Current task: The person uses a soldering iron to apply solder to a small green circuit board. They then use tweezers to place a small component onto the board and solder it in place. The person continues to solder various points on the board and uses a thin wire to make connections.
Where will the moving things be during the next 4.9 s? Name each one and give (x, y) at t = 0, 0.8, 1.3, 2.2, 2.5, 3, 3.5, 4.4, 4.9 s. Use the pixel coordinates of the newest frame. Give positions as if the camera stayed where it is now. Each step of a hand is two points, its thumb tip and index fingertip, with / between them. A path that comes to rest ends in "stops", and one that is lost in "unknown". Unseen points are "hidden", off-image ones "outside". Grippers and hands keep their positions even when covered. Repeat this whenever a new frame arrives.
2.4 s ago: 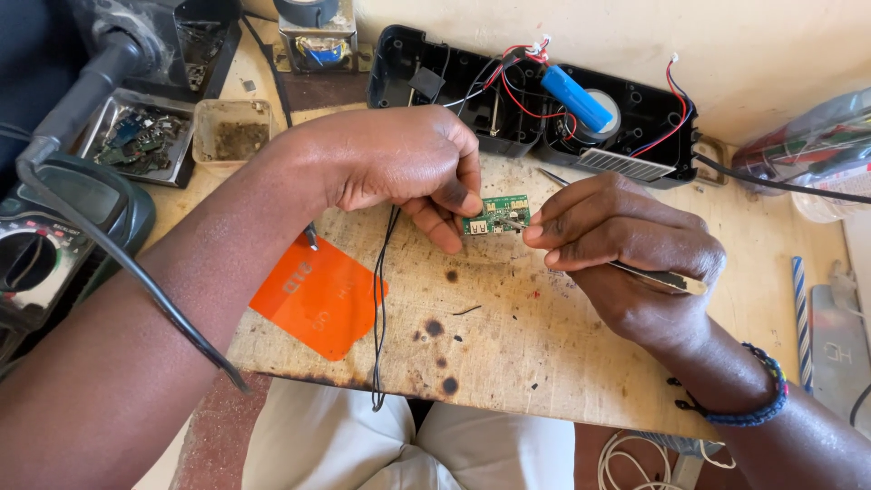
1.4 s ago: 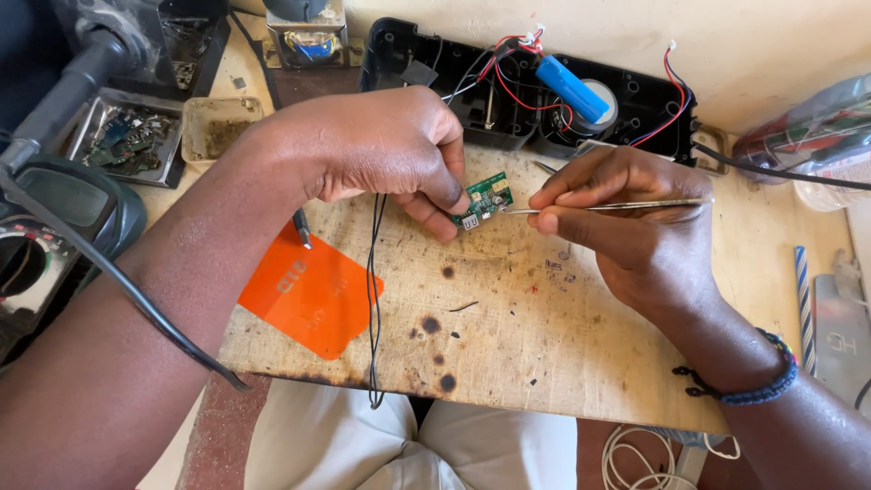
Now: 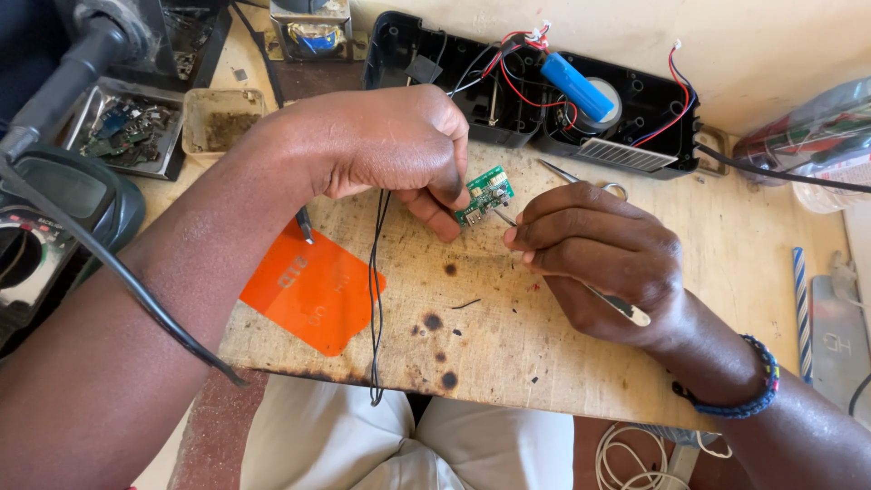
small green circuit board: (485, 196) (486, 199) (488, 200) (494, 226) (496, 220) (499, 208) (495, 196) stops
metal tweezers: (577, 275) (596, 209) (608, 186) hidden hidden (579, 179) stops
black soldering iron: (68, 79) (68, 79) (68, 79) (68, 79) outside (784, 62) (704, 165) (671, 226) (659, 236)
left hand: (455, 196)/(465, 194) (463, 202)/(467, 197) (465, 203)/(467, 197) (471, 205)/(479, 209) (481, 200)/(486, 192) (487, 196)/(490, 200) (482, 184)/(473, 207) (482, 181)/(481, 199) (483, 178)/(479, 197)
right hand: (535, 245)/(538, 273) (523, 213)/(549, 210) (559, 204)/(583, 196) (159, 46)/(103, 8) (37, 81)/(43, 66) (706, 43)/(755, 43) (615, 178)/(648, 163) (593, 214)/(617, 211) (584, 220)/(608, 217)

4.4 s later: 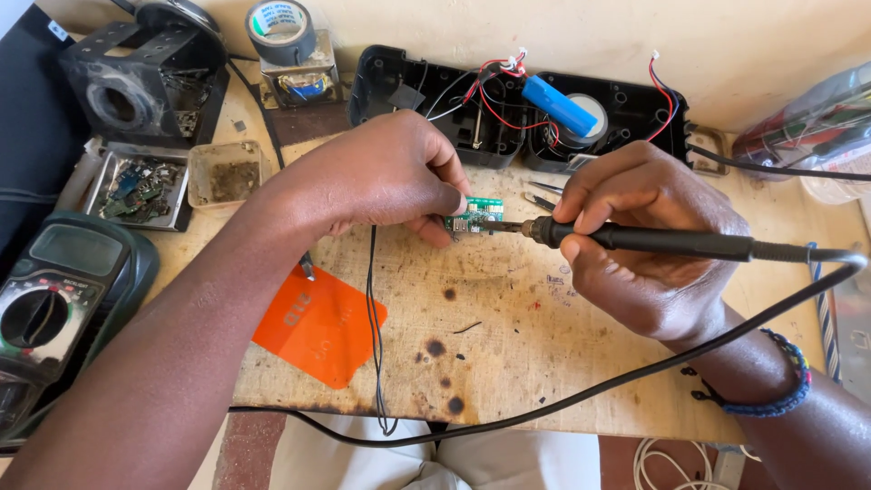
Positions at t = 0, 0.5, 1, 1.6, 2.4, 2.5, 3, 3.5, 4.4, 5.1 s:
black soldering iron: (640, 240) (629, 250) (627, 264) (621, 277) (616, 293) (629, 285) (617, 294) (617, 295) (621, 261) (605, 298)
right hand: (565, 232)/(588, 227) (557, 238)/(579, 234) (565, 253)/(584, 247) (559, 265)/(568, 255) (547, 272)/(556, 265) (570, 262)/(574, 252) (560, 265)/(558, 273) (559, 264)/(558, 273) (549, 257)/(556, 251) (524, 277)/(554, 275)

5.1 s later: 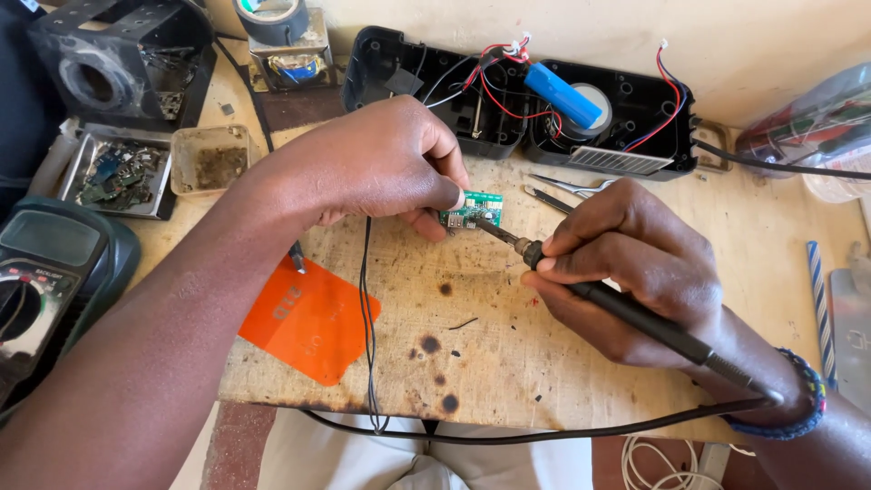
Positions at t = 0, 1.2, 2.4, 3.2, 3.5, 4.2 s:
black soldering iron: (610, 299) (617, 294) (607, 303) (585, 332) (587, 330) (628, 312)
right hand: (525, 276)/(557, 274) (530, 270)/(562, 275) (526, 280)/(548, 286) (518, 292)/(536, 298) (519, 288)/(540, 298) (539, 278)/(564, 284)

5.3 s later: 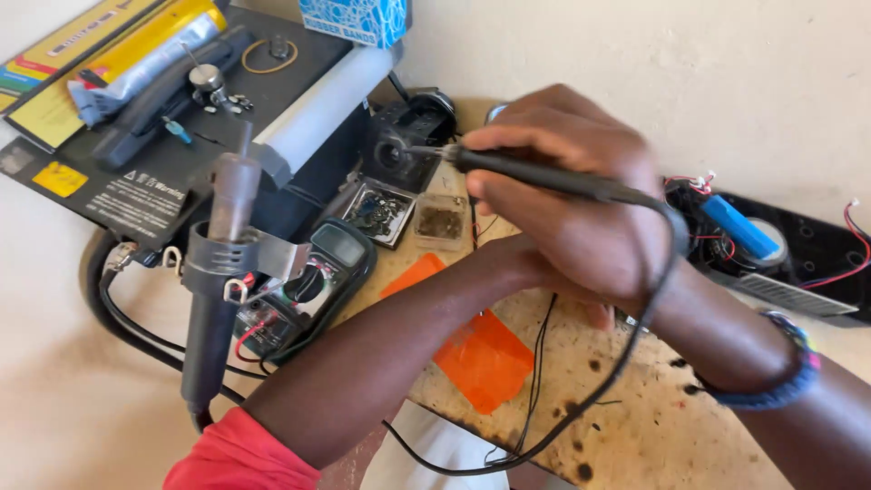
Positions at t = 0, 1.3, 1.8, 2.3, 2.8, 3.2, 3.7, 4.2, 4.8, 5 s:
small green circuit board: hidden (647, 312) (673, 215) (680, 192) (688, 238) (701, 283) (694, 290) (686, 292) (665, 314) (675, 308)
metal tweezers: hidden (711, 314) (726, 324) (745, 337) (770, 353) stops
black soldering iron: (528, 173) (410, 228) stops
thin silver wire: hidden hidden hidden hidden (606, 300) (619, 299) (623, 281) (640, 288) (662, 297) (636, 292)
left hand: (604, 289)/(612, 317) (639, 299)/(652, 309) (650, 205)/(671, 200) (653, 183)/(669, 179) (663, 236)/(679, 227) (615, 294)/(599, 306) (574, 298)/(572, 285) (585, 306)/(556, 289) (628, 318)/(614, 323) (659, 279)/(646, 291)
right hand: (475, 175)/(468, 141) (721, 328)/(738, 334) (622, 306)/(558, 256) (587, 279)/(589, 288) (670, 297)/(686, 260) (699, 287)/(702, 263) (691, 294)/(690, 274) (681, 296)/(681, 278) (673, 299)/(656, 277) (672, 293)/(673, 284)

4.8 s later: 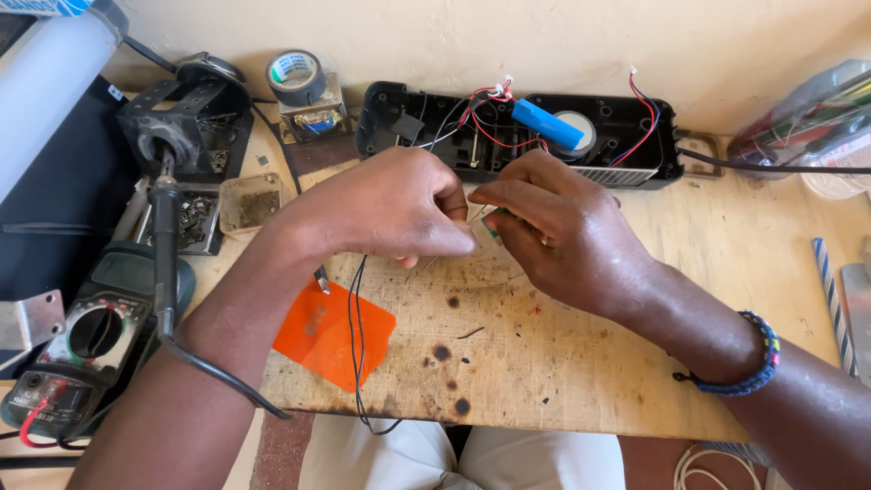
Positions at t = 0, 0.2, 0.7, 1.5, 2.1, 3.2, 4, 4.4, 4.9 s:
small green circuit board: (493, 229) (497, 221) (486, 222) (482, 217) (477, 190) (482, 195) (511, 162) (536, 141) (530, 153)
thin silver wire: (479, 214) (456, 217) (476, 205) hidden hidden (500, 225) (509, 225) stops
left hand: (453, 245)/(442, 254) (473, 197)/(469, 211) (476, 229)/(494, 225) (476, 218)/(488, 217) (471, 194)/(480, 201) (475, 197)/(482, 203) (509, 177)/(512, 187) (459, 201)/(453, 218) (440, 211)/(438, 225)
right hand: (497, 211)/(474, 194) (491, 206)/(489, 197) (495, 203)/(486, 185) (513, 193)/(498, 183) (583, 214)/(603, 236) (541, 223)/(550, 231) (535, 152)/(529, 164) (561, 127)/(560, 146) (553, 137)/(554, 154)

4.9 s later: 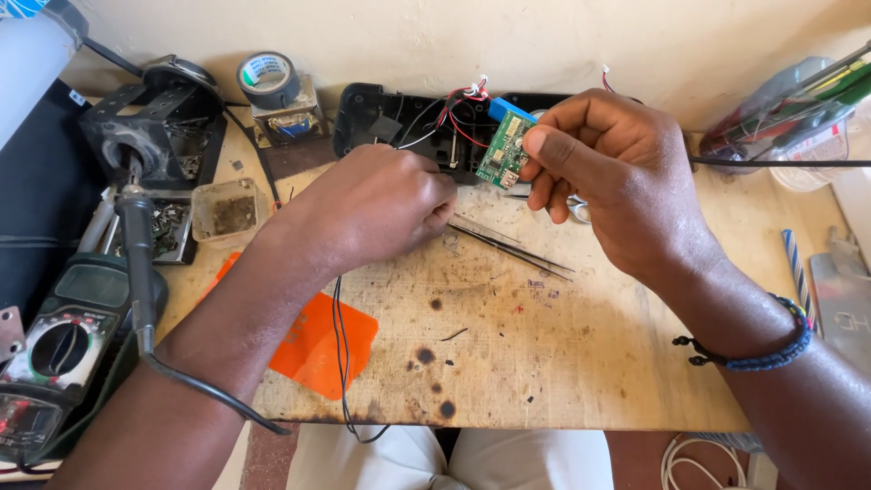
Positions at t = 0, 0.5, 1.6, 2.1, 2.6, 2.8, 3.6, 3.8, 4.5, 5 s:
small green circuit board: (506, 151) (501, 164) (475, 144) (446, 163) (444, 170) (445, 170) (454, 164) (453, 159) (438, 168) (452, 156)
thin silver wire: (485, 227) (462, 185) hidden (535, 147) (534, 131) (532, 135) (536, 128) (542, 125) (538, 139) (557, 136)
left hand: (420, 211)/(419, 226) (421, 199)/(423, 200) (463, 157)/(454, 150) (448, 151)/(467, 141) (446, 169)/(469, 150) (447, 167)/(469, 145) (450, 165)/(475, 145) (449, 160)/(474, 135) (481, 204)/(488, 176) (452, 180)/(484, 125)
right hand: (528, 135)/(529, 153) (524, 153)/(524, 165) (523, 151)/(523, 127) (532, 178)/(511, 134) (540, 142)/(520, 132) (540, 125)/(521, 130) (519, 150)/(527, 140) (534, 135)/(541, 130) (508, 155)/(540, 140) (521, 138)/(557, 129)

